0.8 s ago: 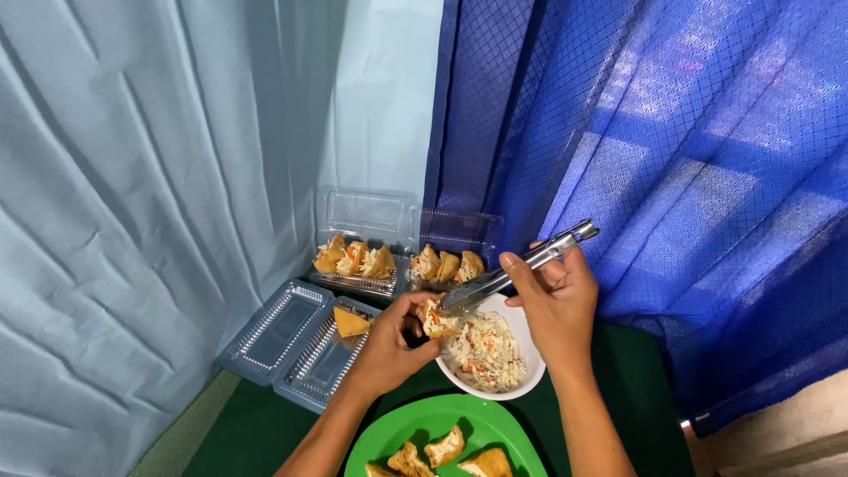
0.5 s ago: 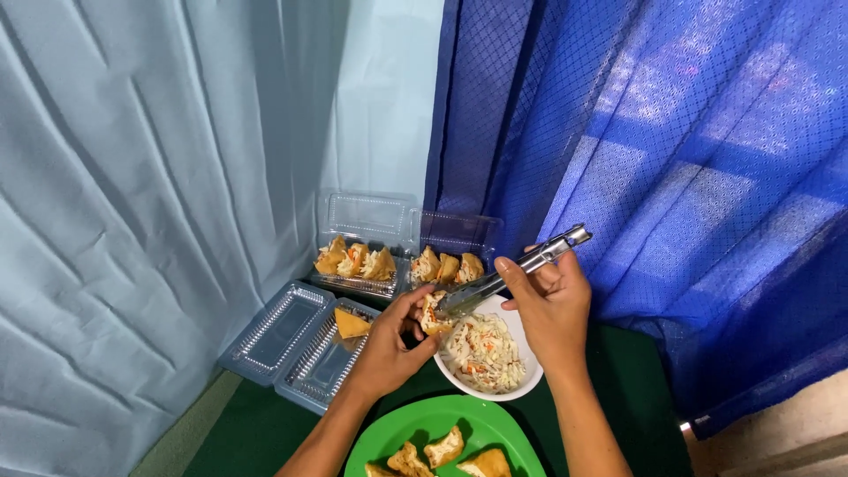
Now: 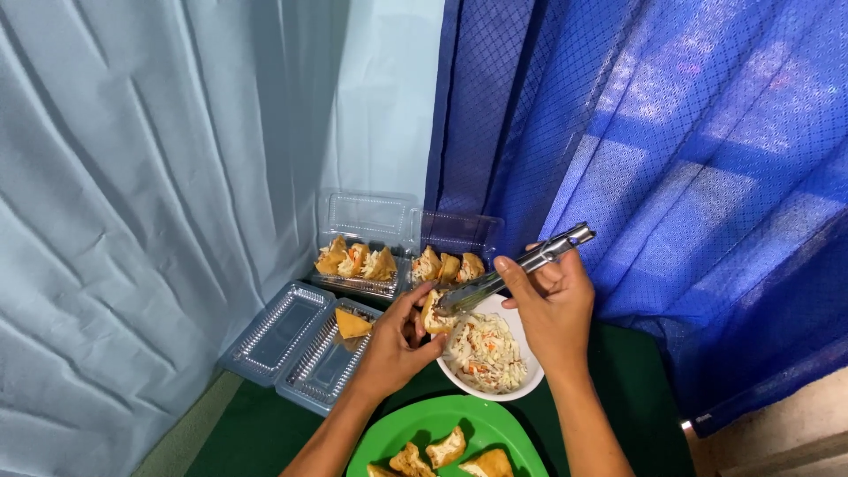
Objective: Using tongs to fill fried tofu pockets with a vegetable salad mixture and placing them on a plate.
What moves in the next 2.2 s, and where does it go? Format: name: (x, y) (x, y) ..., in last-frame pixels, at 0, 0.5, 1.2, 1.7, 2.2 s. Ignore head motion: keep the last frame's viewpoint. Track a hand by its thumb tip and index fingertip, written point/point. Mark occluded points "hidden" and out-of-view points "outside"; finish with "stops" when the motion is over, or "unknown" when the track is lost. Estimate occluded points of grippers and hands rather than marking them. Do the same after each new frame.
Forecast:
metal tongs: (515, 270) (512, 268) (522, 281) (563, 264) (526, 268)
left hand: (444, 336)/(430, 281) (447, 337)/(438, 287) (440, 333)/(430, 304) (437, 336)/(427, 298) (439, 330)/(422, 288)
right hand: (501, 264)/(526, 259) (498, 264)/(523, 262) (502, 279)/(532, 274) (552, 251)/(584, 246) (517, 257)/(549, 243)

